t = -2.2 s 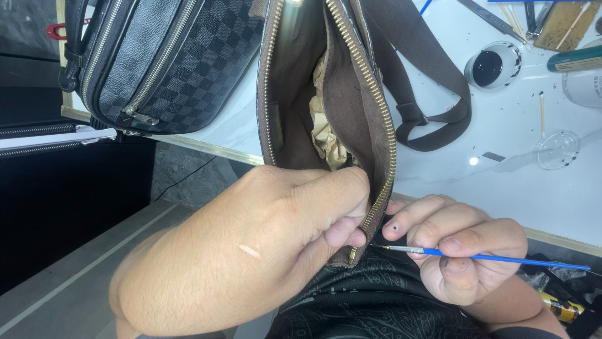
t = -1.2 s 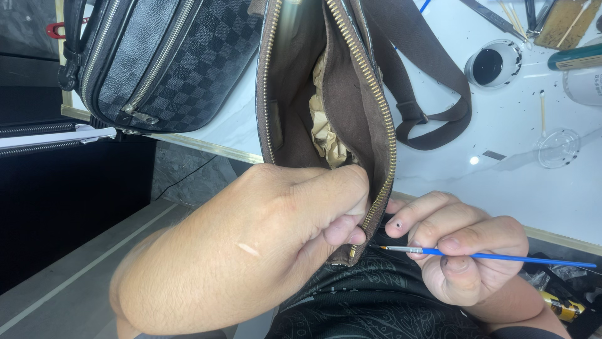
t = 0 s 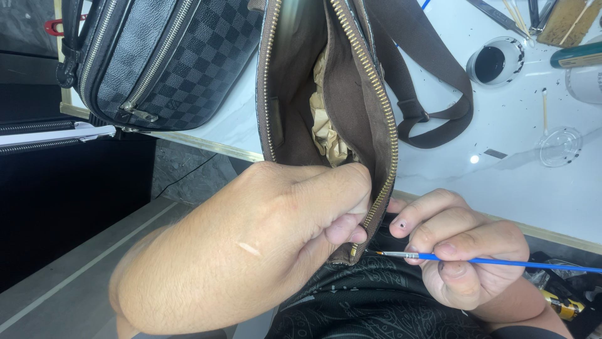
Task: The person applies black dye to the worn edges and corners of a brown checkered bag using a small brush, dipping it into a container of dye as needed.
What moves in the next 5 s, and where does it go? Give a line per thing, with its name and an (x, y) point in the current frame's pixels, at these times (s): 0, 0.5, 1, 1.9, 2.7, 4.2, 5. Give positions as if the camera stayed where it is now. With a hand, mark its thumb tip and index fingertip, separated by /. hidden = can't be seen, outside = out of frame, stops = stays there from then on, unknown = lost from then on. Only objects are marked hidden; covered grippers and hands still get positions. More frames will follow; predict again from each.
thin blue paintbrush: (486, 262) (485, 263) (486, 266) (486, 276) (485, 283) (489, 290) (481, 298)
right hand: (455, 264)/(444, 243) (453, 264)/(445, 244) (456, 266)/(444, 247) (446, 275)/(438, 258) (442, 282)/(435, 262) (450, 284)/(446, 264) (439, 289)/(439, 268)

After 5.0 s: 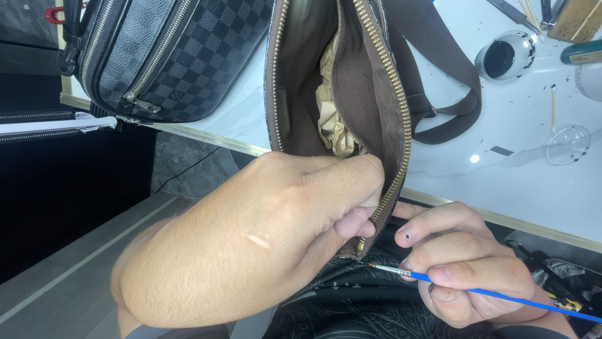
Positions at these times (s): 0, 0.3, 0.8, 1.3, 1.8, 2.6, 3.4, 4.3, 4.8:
brown checkered shoulder bag: (338, 103) (338, 102) (338, 102) (338, 102) (337, 102) (341, 88) (301, 69) outside (265, 29)
thin blue paintbrush: (487, 293) (489, 294) (488, 295) (488, 294) (494, 294) (549, 239) (405, 142) (327, 108) (334, 107)
left hand: (378, 217)/(358, 208) (380, 217)/(355, 211) (381, 216)/(355, 213) (381, 217)/(355, 213) (383, 217)/(352, 215) (365, 203)/(347, 205) (342, 142)/(307, 136) (210, 73)/(166, 72) (156, 69)/(119, 63)
right hand: (444, 283)/(445, 262) (447, 285)/(449, 267) (443, 280)/(449, 265) (445, 282)/(451, 266) (452, 279)/(455, 263) (538, 239)/(514, 207) (365, 138)/(392, 109) (293, 110)/(312, 77) (300, 112)/(316, 81)

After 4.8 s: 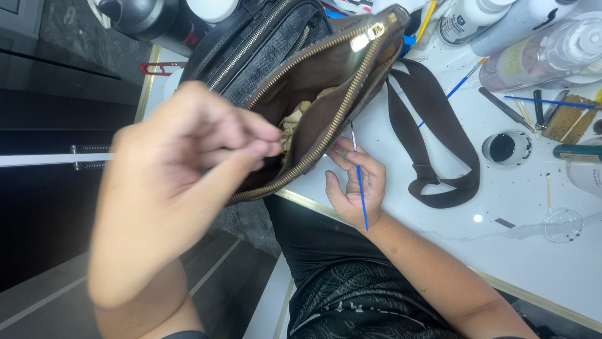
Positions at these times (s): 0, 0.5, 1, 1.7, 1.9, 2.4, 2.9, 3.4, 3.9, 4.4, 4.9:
brown checkered shoulder bag: (312, 108) (306, 115) (302, 114) (295, 107) (295, 107) (292, 105) (292, 106) (291, 109) (299, 104) (305, 103) (306, 102)
thin blue paintbrush: (359, 176) (360, 178) (369, 182) (405, 182) (415, 203) (488, 227) (506, 231) (513, 228) (499, 212) stops
left hand: (251, 151)/(233, 149) (282, 214)/(238, 170) (288, 178)/(282, 169) (280, 181)/(252, 155) (284, 182)/(251, 153) (282, 184)/(249, 152) (281, 180)/(246, 154) (294, 185)/(260, 153) (295, 175)/(260, 151) stops
right hand: (329, 174)/(349, 154) (329, 176)/(353, 158) (339, 176)/(366, 161) (369, 174)/(406, 163) (384, 193)/(417, 184) (483, 220)/(503, 217) (499, 220)/(521, 221) (510, 216)/(523, 207) (491, 197)/(505, 194) stops

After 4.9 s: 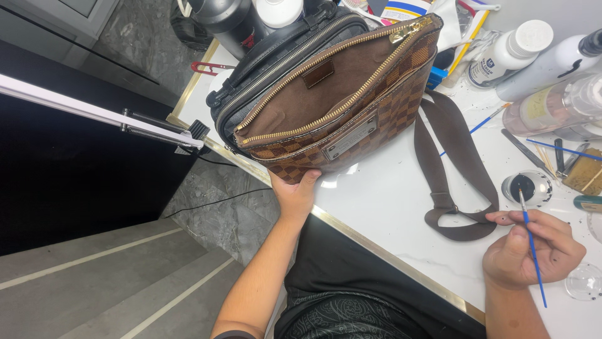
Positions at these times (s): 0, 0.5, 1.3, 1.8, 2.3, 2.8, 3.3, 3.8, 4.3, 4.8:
brown checkered shoulder bag: (339, 106) (335, 105) (332, 113) (349, 183) (376, 226) (364, 228) (376, 231) (369, 215) (361, 211) (359, 214)
thin blue paintbrush: (532, 246) (537, 252) (551, 265) (523, 221) (513, 190) (490, 192) (497, 197) (530, 241) (506, 268) (479, 204)
left hand: (316, 174)/(286, 147) (316, 175)/(285, 147) (316, 182)/(292, 154) (337, 243)/(323, 226) (331, 246)/(325, 237) (321, 232)/(316, 226) (404, 151)/(426, 141) (495, 180)/(504, 184) (468, 192)/(475, 203) (462, 193)/(459, 205)
right hand: (525, 225)/(538, 227) (527, 232)/(543, 235) (545, 244)/(563, 246) (503, 206)/(515, 195) (502, 181)/(504, 167) (474, 185)/(478, 173) (474, 185)/(488, 177) (480, 215)/(529, 219) (475, 240)/(505, 246) (461, 190)/(478, 187)

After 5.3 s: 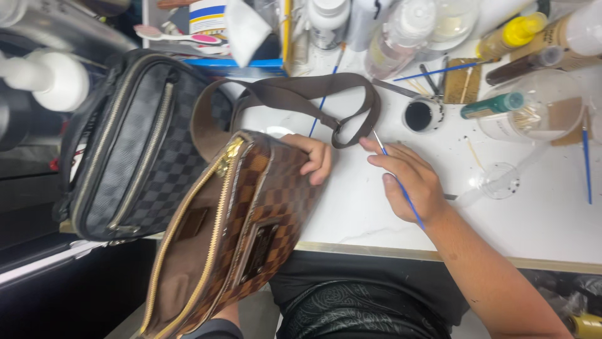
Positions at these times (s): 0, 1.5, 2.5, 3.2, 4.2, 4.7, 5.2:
brown checkered shoulder bag: (237, 231) hidden (233, 243) (228, 248) (228, 230) (231, 242) (236, 256)
thin blue paintbrush: (398, 180) (505, 138) (390, 168) (372, 163) (507, 159) (492, 164) (390, 181)
right hand: (388, 171)/(376, 158) (485, 127)/(485, 130) (372, 178)/(365, 168) (363, 172)/(354, 164) (475, 144)/(482, 147) (489, 168)/(487, 159) (367, 187)/(364, 179)

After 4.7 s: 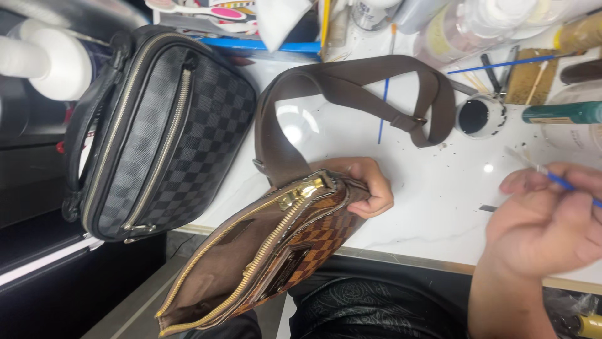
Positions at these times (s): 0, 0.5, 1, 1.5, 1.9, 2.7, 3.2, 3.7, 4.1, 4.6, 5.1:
brown checkered shoulder bag: (268, 250) (270, 260) (268, 259) (267, 259) (269, 260) (268, 261) (267, 258) (270, 245) (274, 238) (273, 234) (274, 242)
thin blue paintbrush: (569, 186) (465, 207) (459, 198) (464, 212) (448, 244) (444, 249) (484, 241) (544, 139) (549, 144) (545, 148) (511, 208)
left hand: (339, 167)/(341, 205) (358, 175)/(364, 211) (354, 178)/(354, 215) (354, 178)/(359, 217) (356, 179)/(366, 222) (356, 180)/(366, 223) (349, 173)/(350, 210) (336, 172)/(345, 198) (326, 178)/(342, 199) (346, 177)/(348, 193) (339, 178)/(351, 195)
right hand: (567, 190)/(563, 178) (434, 209)/(430, 199) (427, 202)/(424, 188) (450, 218)/(439, 192) (430, 244)/(436, 213) (420, 247)/(437, 221) (464, 245)/(468, 217) (534, 146)/(534, 142) (526, 139)/(527, 134) (503, 131)/(505, 136) (504, 206)/(491, 201)

